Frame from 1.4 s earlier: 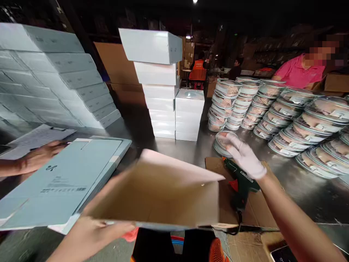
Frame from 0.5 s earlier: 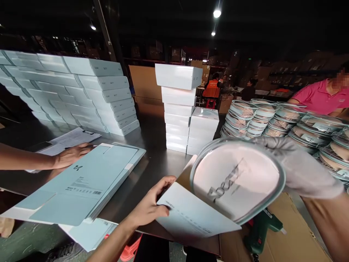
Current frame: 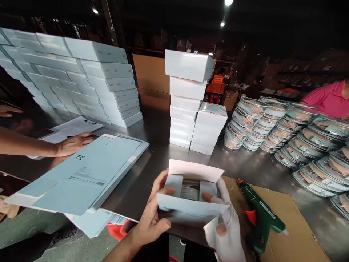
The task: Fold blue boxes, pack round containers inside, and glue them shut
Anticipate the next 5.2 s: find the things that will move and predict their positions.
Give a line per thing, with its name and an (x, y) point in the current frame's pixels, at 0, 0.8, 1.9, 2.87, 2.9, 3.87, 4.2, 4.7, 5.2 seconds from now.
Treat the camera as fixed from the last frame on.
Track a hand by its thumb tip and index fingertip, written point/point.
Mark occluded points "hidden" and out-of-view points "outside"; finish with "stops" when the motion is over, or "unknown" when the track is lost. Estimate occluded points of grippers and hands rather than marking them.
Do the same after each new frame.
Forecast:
light blue cardboard box: (192, 200) (185, 198) (200, 204) (195, 205) (196, 205) (269, 117) (214, 102) (219, 104) (219, 104)
green glue gun: (262, 215) (261, 214) hidden (275, 223) stops
light blue cardboard box: (82, 173) (82, 173) (82, 173) (82, 173) (82, 173) (82, 173) (82, 173) (97, 170) (161, 226)
left hand: (168, 214)/(173, 192) (174, 206)/(176, 189) (200, 207)/(196, 188) (182, 215)/(183, 188) (181, 216)/(180, 186) (161, 183)/(165, 173) (137, 187)/(144, 184) (82, 146)/(71, 153) (150, 224)/(135, 218)
right hand: (219, 220)/(207, 194) (259, 228)/(272, 249) unknown

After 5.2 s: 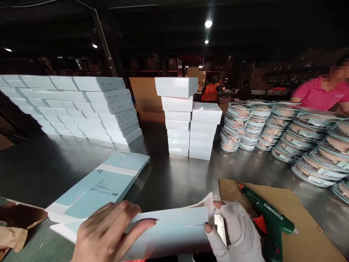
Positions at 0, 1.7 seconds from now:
light blue cardboard box: (164, 229) (200, 195)
left hand: (150, 219)/(139, 218) (182, 206)/(177, 183)
right hand: (212, 224)/(216, 207) (230, 215)/(249, 178)

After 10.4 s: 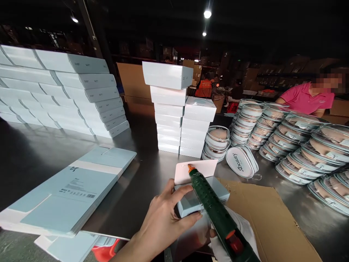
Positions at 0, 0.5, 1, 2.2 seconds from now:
green glue gun: (221, 215) (268, 216) (251, 223) hidden
light blue cardboard box: (199, 204) (194, 208) (190, 207) (251, 113)
left hand: (193, 211)/(193, 190) (184, 206)/(187, 186) (178, 226)/(184, 201) (151, 193)/(155, 183)
right hand: (215, 230)/(213, 219) (260, 226)/(247, 230) (233, 226)/(240, 180) (239, 141)/(262, 120)

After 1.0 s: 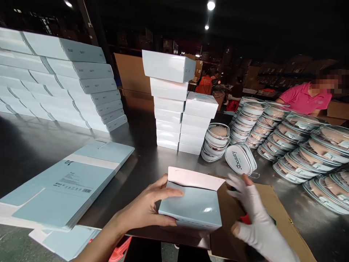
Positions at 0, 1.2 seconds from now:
light blue cardboard box: (191, 204) (258, 110)
left hand: (178, 223)/(185, 198) (151, 189)/(156, 179)
right hand: (233, 224)/(241, 179) (244, 139)/(269, 118)

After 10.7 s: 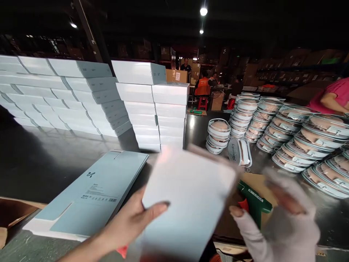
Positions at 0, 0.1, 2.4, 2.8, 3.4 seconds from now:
green glue gun: (254, 201) (254, 201) hidden (263, 206) (243, 195)
light blue cardboard box: (183, 204) (190, 177) (191, 223) (189, 235) (188, 239)
left hand: (170, 208)/(176, 191) (172, 187)/(172, 170) (180, 248)/(185, 218) (167, 253)/(171, 221) (167, 234)/(165, 215)
right hand: (225, 217)/(229, 195) (224, 189)/(241, 156) unknown

